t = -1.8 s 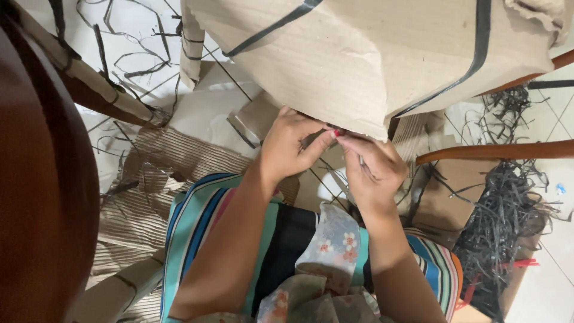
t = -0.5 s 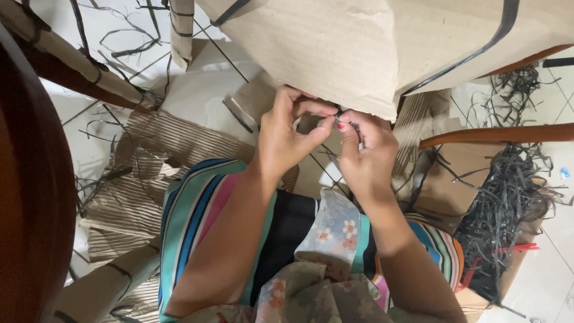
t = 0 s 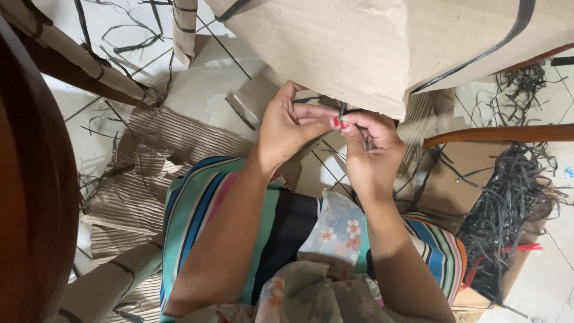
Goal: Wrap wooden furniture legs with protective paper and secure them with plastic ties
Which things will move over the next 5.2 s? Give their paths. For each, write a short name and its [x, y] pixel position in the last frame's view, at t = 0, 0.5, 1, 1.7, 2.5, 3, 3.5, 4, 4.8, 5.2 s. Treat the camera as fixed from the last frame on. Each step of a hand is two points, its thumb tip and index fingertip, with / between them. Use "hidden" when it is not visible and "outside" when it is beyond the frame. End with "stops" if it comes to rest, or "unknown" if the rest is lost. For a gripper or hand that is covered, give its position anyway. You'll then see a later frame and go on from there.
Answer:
black plastic tie: hidden hidden hidden hidden hidden hidden hidden hidden [398, 195] [448, 203]
left hand: [336, 125]/[318, 92] [324, 108]/[299, 101] [321, 162]/[319, 151] [348, 217]/[342, 208] [356, 201]/[365, 176] [352, 211]/[352, 201] [349, 216]/[354, 215] [346, 217]/[361, 211] [396, 201]/[399, 186] [424, 195]/[436, 188]
right hand: [348, 121]/[346, 120] [353, 129]/[353, 139] [388, 157]/[391, 148] [355, 198]/[349, 191] [361, 179]/[364, 176] [362, 196]/[363, 189] [368, 177]/[362, 172] [362, 178]/[359, 174] [443, 217]/[442, 218] [459, 209]/[472, 197]

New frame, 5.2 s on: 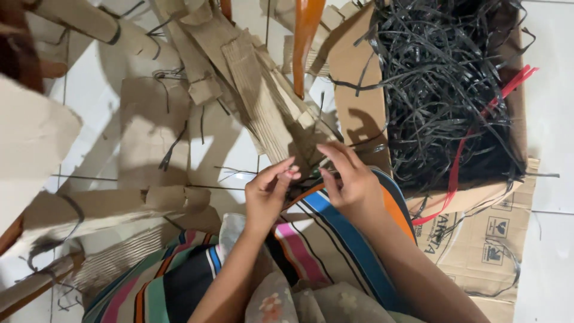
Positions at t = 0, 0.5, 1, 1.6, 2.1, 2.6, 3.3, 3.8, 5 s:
black plastic tie: [311, 167] [233, 214] [205, 155] [195, 175] [190, 188] [171, 200] [161, 227] [158, 217] [163, 214]
left hand: [291, 174]/[293, 159] [208, 232]/[214, 221] [135, 231]/[131, 216] [141, 209]/[140, 198] [151, 185]/[159, 179] [122, 192]/[139, 183] [147, 249]/[160, 247] [154, 233]/[157, 230] [169, 213]/[175, 207]
right hand: [323, 167]/[319, 148] [251, 201]/[252, 200] [228, 153]/[223, 152] [184, 174]/[182, 179] [184, 199]/[172, 178] [162, 209]/[156, 182] [177, 203]/[173, 199] [175, 212]/[171, 213] [172, 226]/[166, 230]

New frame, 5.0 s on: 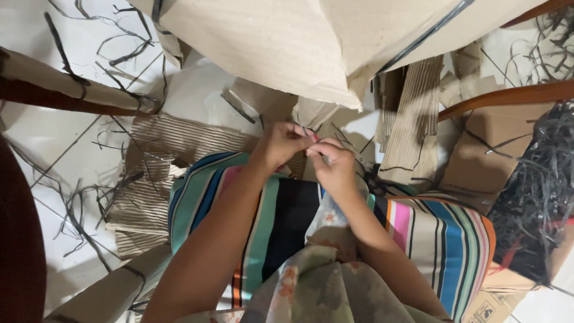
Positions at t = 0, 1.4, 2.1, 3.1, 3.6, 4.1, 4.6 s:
left hand: [316, 138]/[314, 136] [308, 149]/[307, 140] [287, 134]/[291, 143] [286, 129]/[289, 125] [300, 129]/[299, 126] [303, 131]/[304, 129] [307, 132]/[302, 125]
right hand: [307, 150]/[306, 150] [311, 140]/[307, 135] [332, 141]/[327, 149] [316, 131]/[321, 139] [316, 129]/[324, 139] [316, 130]/[326, 143] [307, 146]/[307, 145]

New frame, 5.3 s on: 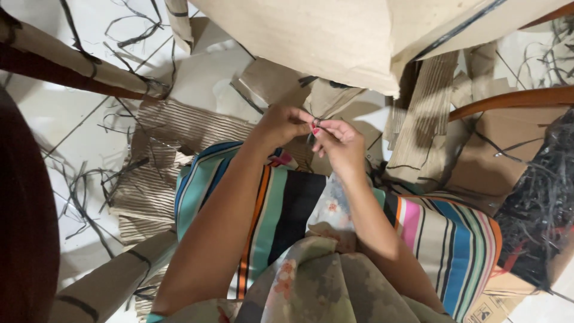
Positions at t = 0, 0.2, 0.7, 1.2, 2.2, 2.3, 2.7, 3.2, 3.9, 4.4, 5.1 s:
left hand: [316, 130]/[314, 119] [313, 128]/[314, 120] [313, 123]/[309, 117] [316, 119]/[309, 117] [316, 126]/[309, 133] [318, 125]/[310, 131] [317, 126]/[311, 129] [316, 126]/[313, 126] [314, 126]/[320, 123] [313, 130]/[311, 127] [292, 111]/[289, 107]
right hand: [317, 131]/[320, 125] [316, 128]/[321, 124] [314, 127]/[320, 127] [315, 128]/[320, 125] [319, 130]/[321, 122] [319, 129]/[321, 121] [322, 126]/[330, 123] [326, 127]/[337, 125] [323, 126]/[334, 124] [320, 129]/[334, 126] [335, 142]/[348, 130]

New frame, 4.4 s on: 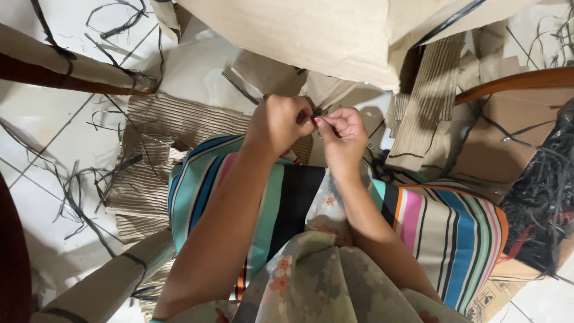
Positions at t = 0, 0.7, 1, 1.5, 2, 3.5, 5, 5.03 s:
black plastic tie: hidden hidden hidden hidden hidden [410, 200] [357, 99] [359, 98]
left hand: [310, 121]/[308, 118] [288, 102]/[284, 97] [304, 146]/[307, 142] [383, 211]/[406, 204] [493, 278]/[505, 245] [386, 184]/[386, 193] [322, 118]/[306, 99] [323, 118]/[307, 99]
right hand: [318, 119]/[332, 116] [333, 132]/[347, 120] [370, 171]/[373, 156] [422, 212]/[421, 196] [514, 235]/[514, 229] [434, 198]/[424, 197] [371, 117]/[373, 110] [372, 116]/[373, 109]

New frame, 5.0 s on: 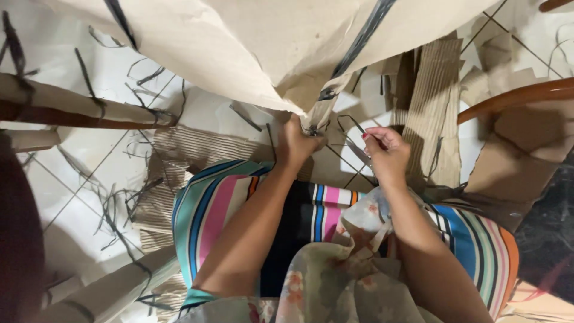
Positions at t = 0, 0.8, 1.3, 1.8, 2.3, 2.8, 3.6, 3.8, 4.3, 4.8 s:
black plastic tie: [352, 121] [342, 115] [317, 131] [313, 127] [314, 139] [327, 150] [326, 142] stops
left hand: [319, 141]/[304, 124] [323, 126]/[316, 105] [307, 117]/[303, 114] [312, 122]/[314, 117] [307, 145]/[305, 147] [327, 162]/[333, 160] [326, 136]/[314, 133] [318, 141]/[312, 135] [318, 141]/[320, 133] [320, 140]/[320, 137]
right hand: [367, 137]/[367, 131] [340, 120]/[334, 115] [314, 134]/[324, 115] [315, 131]/[324, 115] [317, 132]/[332, 120] [326, 140]/[327, 137] [321, 146]/[327, 142] [324, 142]/[333, 140] stops

